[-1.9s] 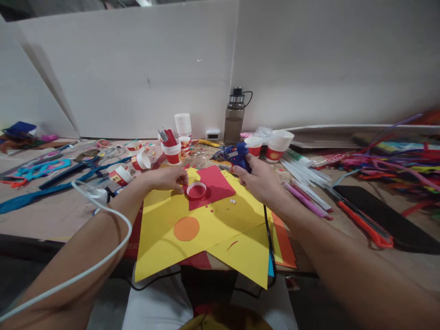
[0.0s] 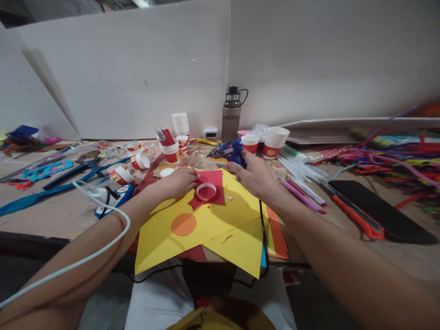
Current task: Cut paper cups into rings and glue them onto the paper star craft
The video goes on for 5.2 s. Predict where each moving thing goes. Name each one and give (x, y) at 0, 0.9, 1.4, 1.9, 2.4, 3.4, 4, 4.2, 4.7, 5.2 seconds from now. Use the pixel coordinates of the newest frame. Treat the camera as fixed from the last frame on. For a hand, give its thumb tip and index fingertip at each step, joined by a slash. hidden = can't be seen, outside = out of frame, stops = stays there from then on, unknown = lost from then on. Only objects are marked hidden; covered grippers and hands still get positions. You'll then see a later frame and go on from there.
blue hot glue gun: (232, 150) (237, 154) (233, 159) (231, 163) (231, 162) (230, 164) (240, 158) (236, 163) (231, 171) (224, 180)
left hand: (197, 183)/(199, 182) (203, 197)/(209, 180) (202, 201)/(210, 183) (203, 203)/(214, 176) (207, 204)/(214, 174) (209, 204)/(210, 179) (204, 196)/(202, 176) (208, 197)/(206, 169) stops
right hand: (229, 162)/(231, 162) (235, 167)/(235, 166) (232, 173)/(228, 166) (230, 175)/(227, 168) (230, 174)/(226, 165) (230, 176)/(226, 167) (237, 170)/(234, 161) (235, 173)/(232, 165) (230, 179)/(230, 176) (226, 187)/(226, 186)

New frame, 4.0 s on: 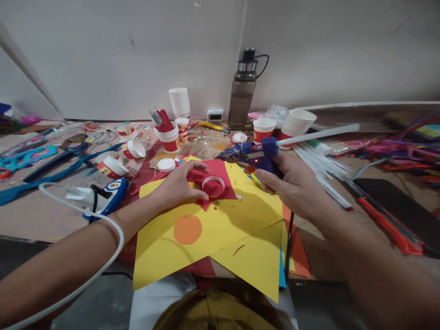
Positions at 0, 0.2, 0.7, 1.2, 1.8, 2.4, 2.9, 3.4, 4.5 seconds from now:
blue hot glue gun: (258, 154) (251, 159) (245, 168) (235, 178) (230, 179) stops
left hand: (210, 196)/(207, 171) (215, 199)/(212, 163) stops
right hand: (254, 169)/(249, 157) (251, 173)/(245, 161) (244, 180)/(242, 173) (237, 187)/(237, 185) (234, 189)/(235, 186) (235, 188)/(236, 186) (235, 190)/(236, 187) (239, 189)/(240, 188) (238, 190)/(239, 191)

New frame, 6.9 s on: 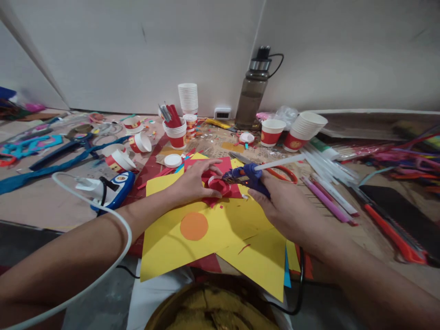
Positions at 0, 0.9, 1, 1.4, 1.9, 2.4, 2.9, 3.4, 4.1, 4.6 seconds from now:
red paper sheet with cutouts: (219, 181) (219, 181) (219, 181) (216, 180) (214, 181) (206, 181) (208, 184) (207, 187) stops
paper cup ring: (219, 186) (222, 187) (222, 187) (223, 188) (224, 189) (230, 183) (232, 185) (229, 185) stops
left hand: (222, 195)/(223, 161) (213, 165)/(216, 156) (216, 164)/(218, 155) (222, 162)/(225, 156) (223, 160)/(225, 159) (208, 157)/(208, 159) (221, 186)/(227, 156) (225, 191)/(229, 160) stops
right hand: (250, 187)/(252, 187) (254, 186)/(256, 186) (254, 186)/(257, 187) (254, 186)/(254, 185) (254, 186)/(254, 185) (256, 184)/(257, 184) (258, 182)/(259, 181) (252, 184)/(253, 182) (249, 184)/(249, 181) (255, 185)/(254, 183)

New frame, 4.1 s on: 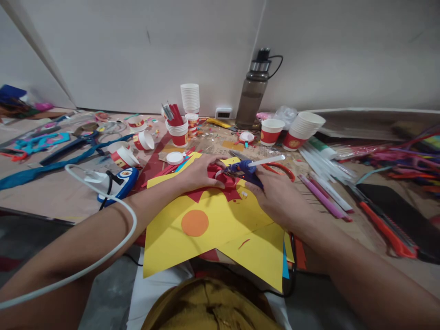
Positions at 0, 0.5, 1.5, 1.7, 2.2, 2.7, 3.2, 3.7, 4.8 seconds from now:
left hand: (225, 187)/(229, 157) (225, 187)/(229, 157) (225, 188)/(229, 158) (225, 187)/(229, 157) (225, 188)/(229, 158) (225, 187)/(229, 158) (222, 189)/(229, 156) (220, 179)/(225, 159) (220, 182)/(226, 159)
right hand: (247, 180)/(247, 177) (252, 181)/(252, 179) (247, 182)/(245, 177) (250, 181)/(249, 179) (244, 182)/(243, 176) (248, 181)/(247, 178) (248, 182)/(248, 179) (248, 181)/(247, 178) (251, 183)/(254, 185)

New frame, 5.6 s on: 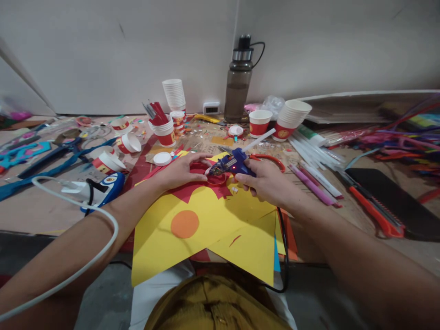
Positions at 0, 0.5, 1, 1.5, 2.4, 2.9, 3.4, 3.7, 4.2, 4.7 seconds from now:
blue hot glue gun: (233, 164) (242, 163) (246, 162) (246, 161) (244, 160) (244, 156) (241, 154) (238, 156) (227, 157) (227, 158)
red paper sheet with cutouts: (196, 183) (196, 183) (196, 183) (196, 183) (197, 184) (201, 186) (202, 192) stops
paper cup ring: (215, 176) (215, 176) (216, 175) (216, 175) (217, 176) (212, 166) stops
left hand: (208, 179)/(213, 155) (208, 178)/(214, 155) (204, 171)/(209, 156) (207, 172)/(211, 158) (197, 168)/(200, 156) (183, 167)/(178, 169) (210, 177)/(215, 147) (211, 174)/(214, 147) stops
right hand: (234, 175)/(239, 177) (246, 175)/(246, 178) (248, 173)/(249, 177) (248, 173)/(244, 172) (247, 173)/(245, 174) (246, 169)/(244, 170) (242, 166)/(244, 167) (239, 167)/(238, 162) (229, 168)/(228, 158) (228, 167)/(227, 160)

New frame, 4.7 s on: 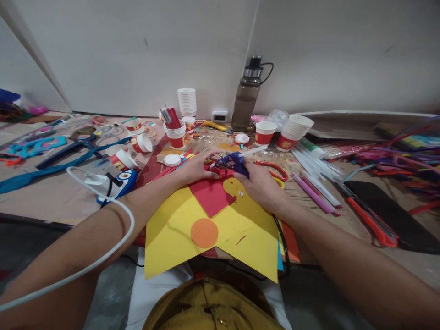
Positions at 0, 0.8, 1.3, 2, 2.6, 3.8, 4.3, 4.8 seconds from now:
blue hot glue gun: (234, 163) (233, 164) (235, 163) (232, 164) (235, 164) (247, 161) stops
red paper sheet with cutouts: (211, 192) (211, 192) (211, 192) (211, 192) (211, 192) (211, 192) (211, 191) (224, 189)
left hand: (220, 177)/(224, 152) (220, 178)/(224, 152) (219, 178)/(224, 152) (219, 178)/(223, 152) (220, 178)/(223, 152) (209, 160)/(217, 154) (218, 161)/(217, 161) (203, 157)/(200, 161)
right hand: (235, 172)/(234, 165) (234, 173)/(233, 166) (236, 171)/(235, 164) (235, 173)/(234, 169) (235, 174)/(235, 169) (248, 173)/(248, 169) (247, 174)/(247, 169) (246, 171)/(245, 166)

